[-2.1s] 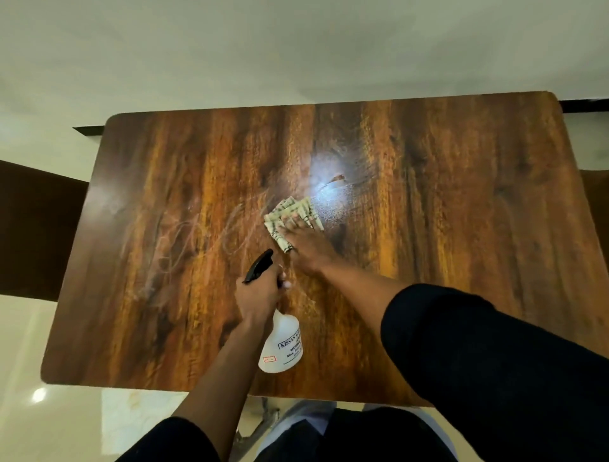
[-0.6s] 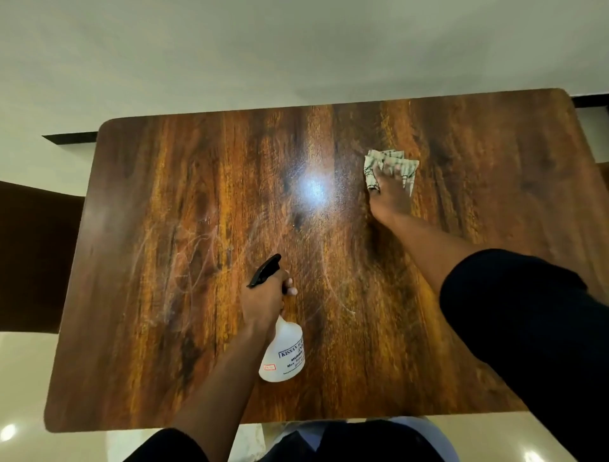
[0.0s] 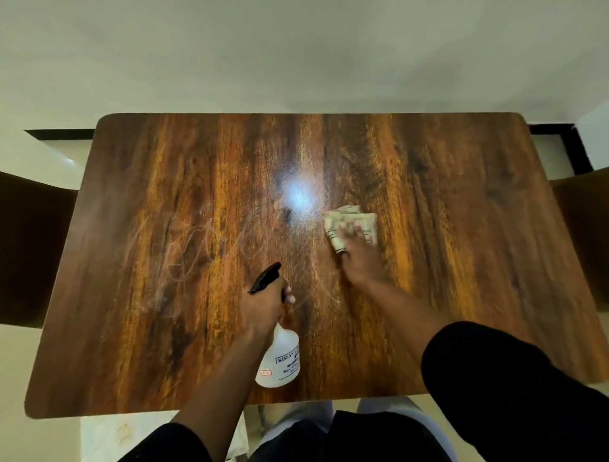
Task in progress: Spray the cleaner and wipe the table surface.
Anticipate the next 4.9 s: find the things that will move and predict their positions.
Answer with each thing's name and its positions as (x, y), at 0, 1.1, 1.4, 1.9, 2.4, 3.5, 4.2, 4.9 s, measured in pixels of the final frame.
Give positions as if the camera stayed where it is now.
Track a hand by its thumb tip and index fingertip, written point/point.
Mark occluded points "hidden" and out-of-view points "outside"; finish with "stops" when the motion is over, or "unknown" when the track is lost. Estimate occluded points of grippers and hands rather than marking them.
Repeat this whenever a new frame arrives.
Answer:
white spray bottle with black trigger: (279, 350) (293, 420) (302, 444) (329, 451) (321, 444) (229, 389) (222, 362) (223, 346)
folded checked rag: (350, 230) (386, 265) (374, 282) (377, 316) (402, 314) (277, 283) (317, 216) (258, 218)
left hand: (283, 285)/(288, 288) (285, 344)/(292, 350) (290, 364)/(292, 368) (318, 371)/(324, 375) (313, 360)/(319, 365) (222, 319)/(228, 323) (219, 295)/(221, 298) (212, 283)/(221, 289)
right hand: (346, 254)/(341, 222) (382, 291)/(377, 256) (365, 308)/(362, 274) (385, 342)/(366, 311) (392, 340)/(390, 305) (279, 311)/(263, 278) (310, 241)/(305, 211) (273, 243)/(248, 215)

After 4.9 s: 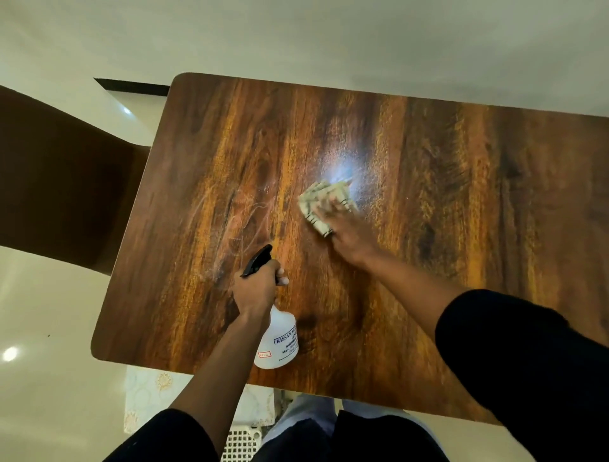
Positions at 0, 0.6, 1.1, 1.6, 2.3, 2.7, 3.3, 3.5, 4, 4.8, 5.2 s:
white spray bottle with black trigger: (277, 331) (280, 324) (264, 298) (254, 296) (248, 338) (246, 350) (238, 384) (238, 388) (229, 401) (221, 397) (195, 408)
folded checked rag: (326, 205) (294, 215) (346, 171) (246, 214) (245, 216) (276, 212) (232, 269) (254, 257) (265, 249) (283, 246) (206, 332)
left hand: (274, 265)/(280, 272) (270, 261)/(275, 263) (247, 237)/(252, 245) (233, 237)/(239, 244) (228, 277)/(233, 280) (224, 290)/(227, 293) (210, 321)/(217, 322) (209, 324)/(216, 325) (196, 337)/(201, 339) (188, 335)/(193, 336) (162, 350)/(172, 353)
right hand: (337, 233)/(316, 200) (296, 246)/(281, 216) (334, 191)/(336, 161) (258, 241)/(234, 218) (249, 246)/(231, 216) (291, 241)/(264, 214) (248, 296)/(216, 272) (279, 280)/(239, 258) (260, 278)/(251, 244) (280, 275)/(269, 243) (221, 360)/(191, 347)

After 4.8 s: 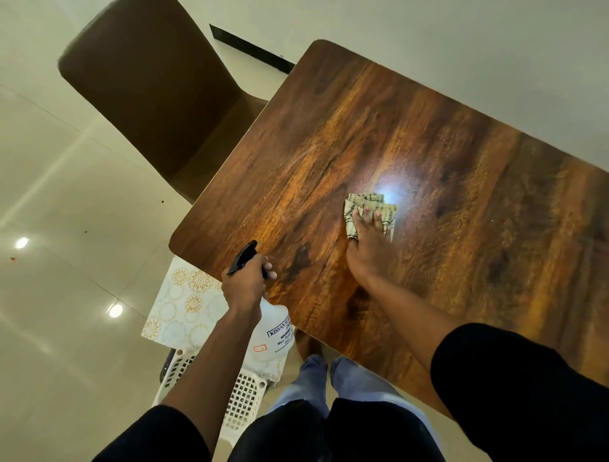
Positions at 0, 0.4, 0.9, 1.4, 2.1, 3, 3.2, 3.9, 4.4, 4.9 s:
white spray bottle with black trigger: (271, 325) (249, 323) (260, 321) (261, 313) (264, 279) (263, 272) (261, 273) (258, 263) (248, 237) (249, 250)
folded checked rag: (370, 216) (274, 265) (335, 211) (290, 226) (274, 204) (270, 159) (251, 170) (311, 122) (350, 113) (292, 116)
left hand: (264, 259)/(261, 264) (238, 262)/(244, 269) (247, 258)/(255, 264) (251, 252)/(258, 259) (253, 214)/(248, 224) (253, 215)/(257, 221) (248, 213)/(249, 221) (249, 202)/(253, 210) (240, 177)/(244, 183) (243, 189)/(247, 196)
right hand: (356, 241)/(358, 209) (278, 294)/(258, 271) (321, 238)/(322, 206) (301, 253)/(279, 226) (285, 232)/(261, 207) (271, 183)/(255, 157) (269, 193)/(239, 174) (301, 143)/(299, 116) (335, 132)/(337, 108) (285, 139)/(278, 113)

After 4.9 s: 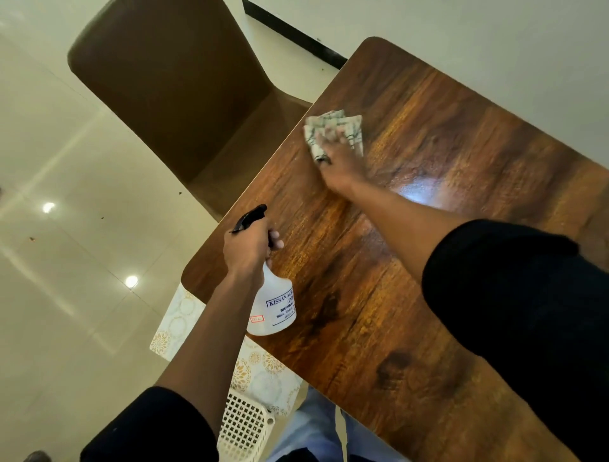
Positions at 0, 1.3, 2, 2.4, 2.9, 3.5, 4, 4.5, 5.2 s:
white spray bottle with black trigger: (271, 297) (296, 387) (352, 429) outside outside outside outside outside outside
folded checked rag: (334, 136) (340, 267) (393, 341) (527, 385) (476, 444) outside outside outside outside
left hand: (269, 225)/(273, 231) (296, 297)/(301, 303) (370, 339)/(370, 341) (427, 381)/(428, 391) outside/(478, 453) outside outside outside outside
right hand: (322, 163)/(317, 131) (351, 302)/(328, 265) (381, 375)/(376, 338) (500, 409)/(517, 372) outside/(454, 435) outside outside outside outside

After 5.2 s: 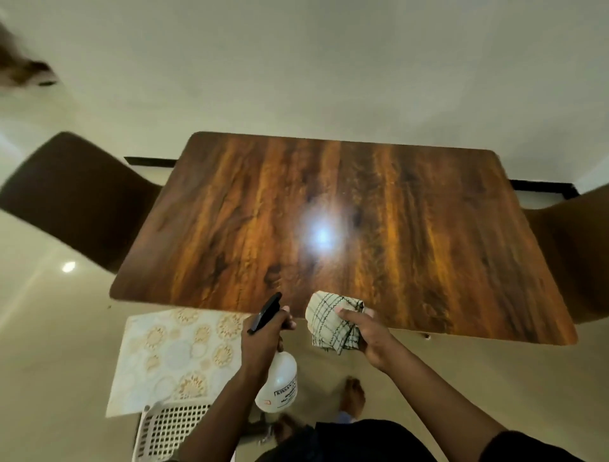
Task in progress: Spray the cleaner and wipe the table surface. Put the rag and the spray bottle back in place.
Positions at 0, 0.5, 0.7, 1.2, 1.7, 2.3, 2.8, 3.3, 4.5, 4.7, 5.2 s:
white spray bottle with black trigger: (276, 373) (207, 416) (198, 427) (191, 434) (197, 436) (207, 413) (207, 419) stops
folded checked rag: (334, 321) (260, 338) (245, 345) (223, 374) (214, 383) (222, 374) (217, 371) (184, 366) (150, 425) (156, 430) (172, 433)
left hand: (285, 310)/(286, 302) (203, 360)/(202, 355) (196, 387)/(188, 376) (182, 422)/(176, 409) (190, 433)/(184, 415) (210, 415)/(195, 396) (212, 410)/(195, 403) (148, 454)/(146, 440) (124, 443)/(138, 422) (129, 449)/(140, 428) (163, 454)/(166, 452)
right hand: (336, 314)/(335, 311) (250, 348)/(256, 335) (231, 354)/(238, 337) (210, 374)/(215, 362) (202, 386)/(203, 373) (208, 380)/(211, 365) (210, 375)/(208, 365) (182, 370)/(175, 365) (144, 412)/(155, 398) (146, 419)/(149, 409) (161, 426)/(163, 418)

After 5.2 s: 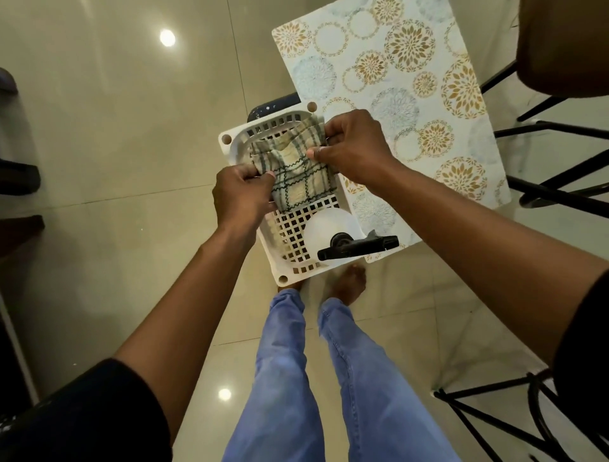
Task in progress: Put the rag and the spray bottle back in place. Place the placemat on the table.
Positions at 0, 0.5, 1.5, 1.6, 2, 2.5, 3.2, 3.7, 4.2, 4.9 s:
folded checked rag: (292, 166) (291, 159) (292, 153) stops
white placemat with gold floral circles: (394, 112) (394, 112) (394, 112) (394, 112) (394, 112) (394, 112) (394, 114) (398, 112) (413, 115) (406, 92)
left hand: (270, 174)/(273, 176) (272, 167)/(258, 153) (256, 164)/(226, 154) (257, 166)/(229, 155) (244, 228)/(248, 234) (342, 290)/(351, 292) (389, 256)/(382, 252) (398, 246)/(405, 246) (407, 242)/(410, 230) (441, 212)/(403, 194)
right hand: (306, 155)/(316, 150) (310, 148)/(318, 121) (314, 145)/(332, 131) (313, 145)/(332, 132) (350, 165)/(361, 154) (425, 236)/(429, 230) (423, 230)/(421, 228) (432, 236)/(435, 220) (446, 236)/(456, 214) (443, 232)/(445, 210)

